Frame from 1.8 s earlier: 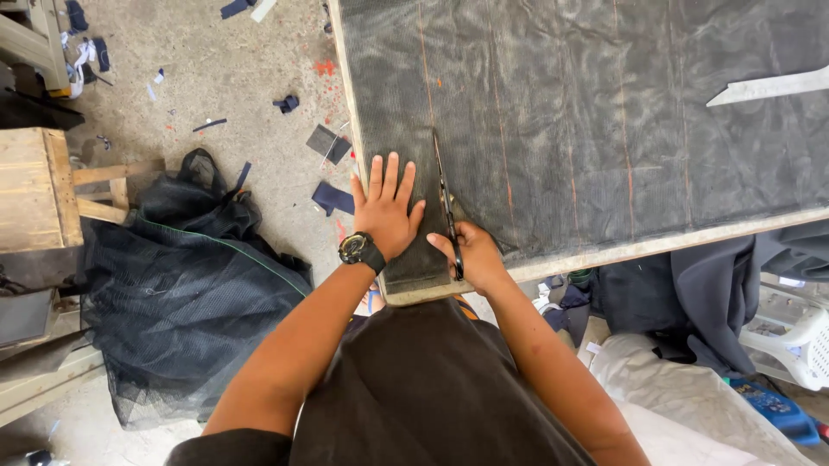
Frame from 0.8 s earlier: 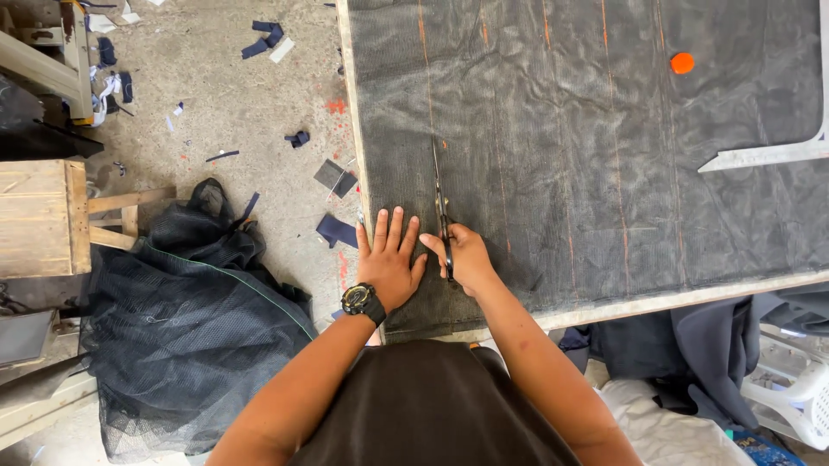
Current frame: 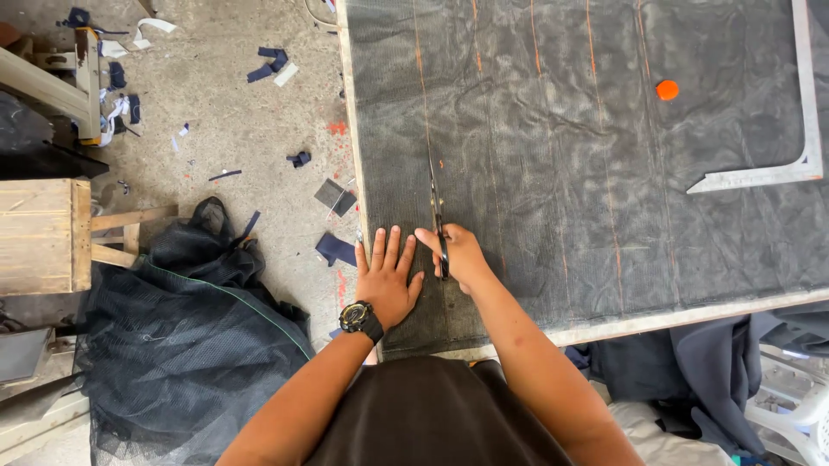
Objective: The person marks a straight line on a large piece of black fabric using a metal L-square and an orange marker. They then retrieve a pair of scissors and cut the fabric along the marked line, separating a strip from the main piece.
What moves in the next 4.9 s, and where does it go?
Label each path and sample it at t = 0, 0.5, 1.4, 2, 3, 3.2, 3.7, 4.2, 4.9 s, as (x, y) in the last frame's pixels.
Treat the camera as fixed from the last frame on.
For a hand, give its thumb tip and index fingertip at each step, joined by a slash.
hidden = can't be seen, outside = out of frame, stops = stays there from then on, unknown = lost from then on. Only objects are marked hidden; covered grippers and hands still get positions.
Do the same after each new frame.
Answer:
black-handled metal scissors: (437, 211) (435, 191) (437, 173) (435, 159) (428, 116) (426, 92) (423, 62) (422, 60) (422, 32)
left hand: (423, 274)/(412, 238) (423, 274)/(412, 238) (450, 249)/(423, 202) (454, 248)/(423, 200) (453, 242)/(421, 200) stops
right hand: (418, 231)/(428, 240) (415, 213)/(427, 222) (420, 193)/(431, 210) (416, 178)/(425, 191) (408, 135)/(422, 148) (406, 110)/(419, 126) (403, 74)/(418, 97) (400, 74)/(416, 95) (401, 42)/(418, 70)

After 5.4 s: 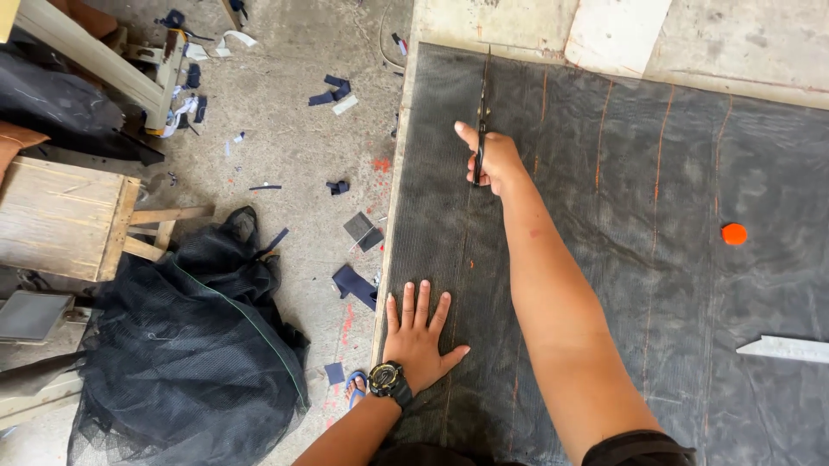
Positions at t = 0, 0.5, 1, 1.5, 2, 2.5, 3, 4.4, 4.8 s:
black-handled metal scissors: (483, 116) (483, 117) (554, 319) outside outside outside outside outside outside
left hand: (469, 348)/(447, 292) (468, 347)/(448, 292) (471, 356)/(446, 296) (466, 345)/(448, 295) (452, 437)/(455, 372) stops
right hand: (458, 125)/(464, 142) (458, 129)/(467, 149) (527, 361)/(537, 347) outside outside outside outside outside outside

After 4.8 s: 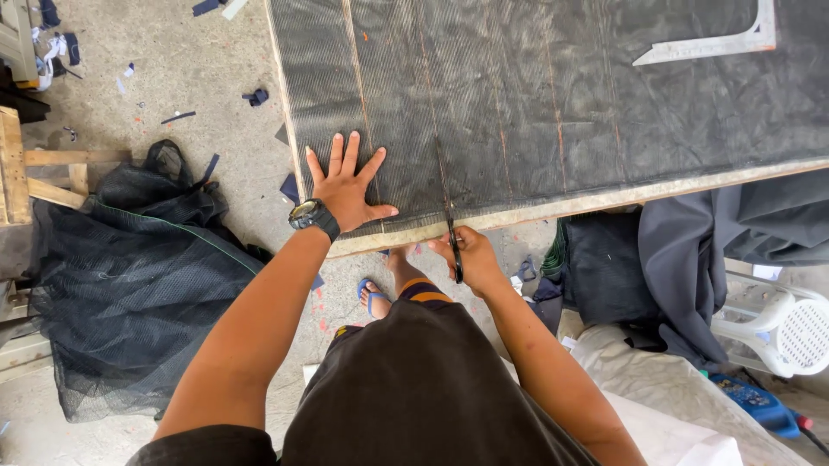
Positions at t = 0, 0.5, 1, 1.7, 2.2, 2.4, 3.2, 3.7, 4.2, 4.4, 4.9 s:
black-handled metal scissors: (448, 210) (445, 179) (443, 152) stops
left hand: (394, 212)/(382, 149) (394, 211)/(382, 149) (396, 212)/(382, 151) (395, 211)/(382, 149) (400, 205)/(384, 153) (401, 188)/(383, 149) stops
right hand: (432, 245)/(442, 244) (427, 213)/(440, 216) (423, 184)/(437, 189) (427, 186)/(439, 191) stops

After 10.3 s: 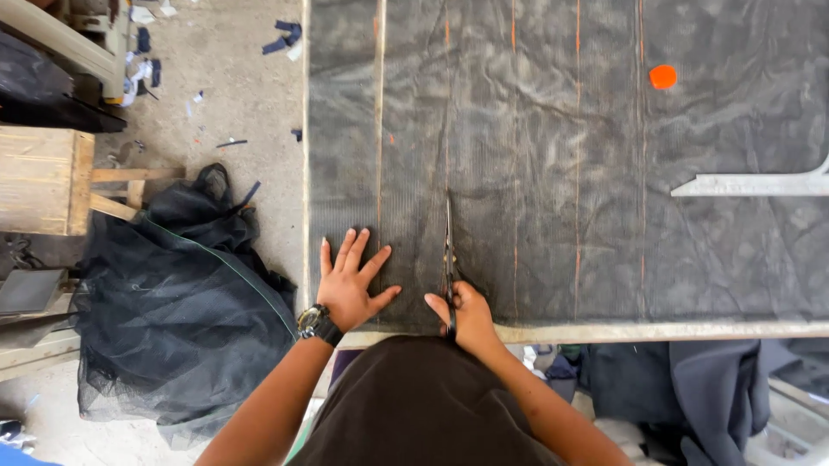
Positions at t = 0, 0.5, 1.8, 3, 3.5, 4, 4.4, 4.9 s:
black-handled metal scissors: (449, 261) (448, 261) (446, 221) (449, 195) (447, 160) (448, 129) (448, 115) (446, 87)
left hand: (398, 289)/(388, 248) (397, 290)/(387, 249) (396, 290)/(384, 251) (448, 281)/(447, 220) stops
right hand: (428, 298)/(439, 298) (433, 285)/(438, 293) (424, 247)/(439, 256) (428, 221)/(439, 229) (422, 183)/(438, 195) (423, 150)/(439, 162) (422, 135)/(438, 150) (421, 103)/(434, 121)

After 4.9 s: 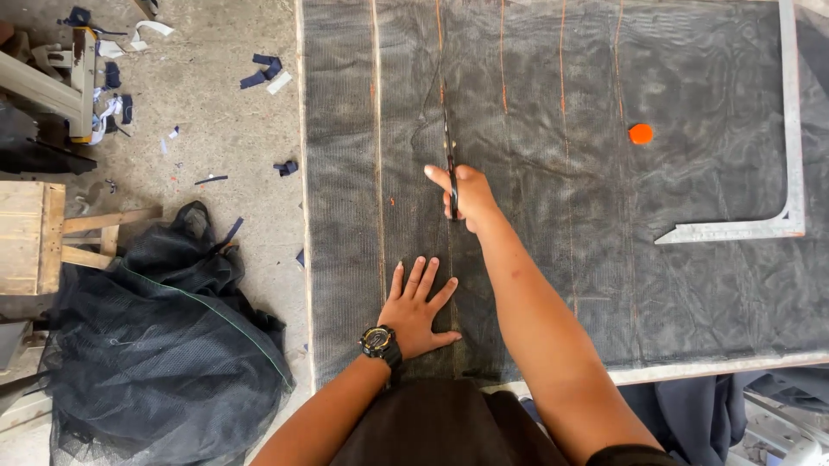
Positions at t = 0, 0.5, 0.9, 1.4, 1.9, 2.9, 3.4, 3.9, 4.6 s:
black-handled metal scissors: (451, 150) (449, 129) (448, 120) (449, 125) (445, 96) (443, 56) (441, 46) (476, 174) (558, 362)
right hand: (427, 168)/(438, 180) (426, 143)/(438, 160) (425, 138)/(438, 151) (427, 138)/(440, 159) (426, 117)/(441, 131) (419, 77)/(447, 90) (418, 71)/(434, 82) (453, 206)/(474, 219) (533, 394)/(540, 390)

